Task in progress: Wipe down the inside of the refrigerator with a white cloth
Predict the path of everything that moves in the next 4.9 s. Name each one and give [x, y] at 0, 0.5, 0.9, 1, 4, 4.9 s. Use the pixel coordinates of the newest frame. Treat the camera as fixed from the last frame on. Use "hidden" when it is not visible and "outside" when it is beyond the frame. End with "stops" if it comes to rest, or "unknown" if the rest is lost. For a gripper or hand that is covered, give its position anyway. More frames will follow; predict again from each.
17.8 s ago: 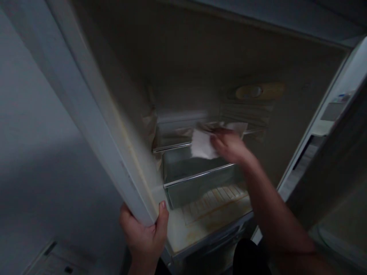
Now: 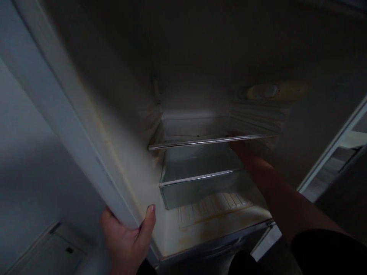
white cloth: hidden [247, 145] [241, 150] [240, 151] hidden [232, 156]

